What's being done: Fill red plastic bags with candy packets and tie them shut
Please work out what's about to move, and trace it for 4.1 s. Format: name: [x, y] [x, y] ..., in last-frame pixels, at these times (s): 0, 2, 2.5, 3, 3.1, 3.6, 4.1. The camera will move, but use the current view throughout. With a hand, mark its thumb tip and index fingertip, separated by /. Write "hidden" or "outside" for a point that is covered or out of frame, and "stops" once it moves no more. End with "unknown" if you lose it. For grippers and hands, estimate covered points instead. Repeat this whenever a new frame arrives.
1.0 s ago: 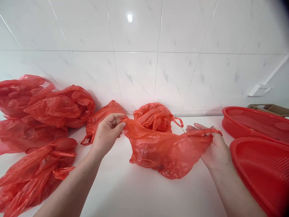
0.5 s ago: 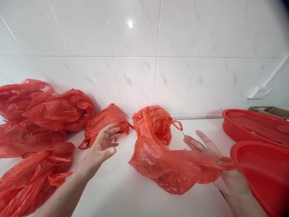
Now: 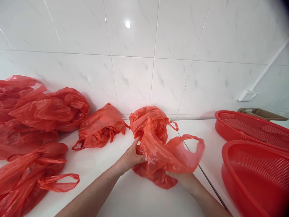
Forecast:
red plastic bag filled with candy packets: [159, 160] [147, 183] [149, 191] [150, 193] [149, 192] [148, 193] [152, 196]
left hand: [148, 155]/[146, 139] [138, 159]/[136, 161] [153, 169]/[149, 161] [149, 167]/[153, 156] [145, 160]/[153, 157] [144, 163]/[145, 159] [147, 174]/[151, 173]
right hand: [163, 167]/[163, 156] [164, 156]/[145, 164] [151, 160]/[147, 165] [150, 160]/[149, 167] [152, 160]/[147, 164] [148, 171]/[148, 165] [155, 166]/[148, 161]

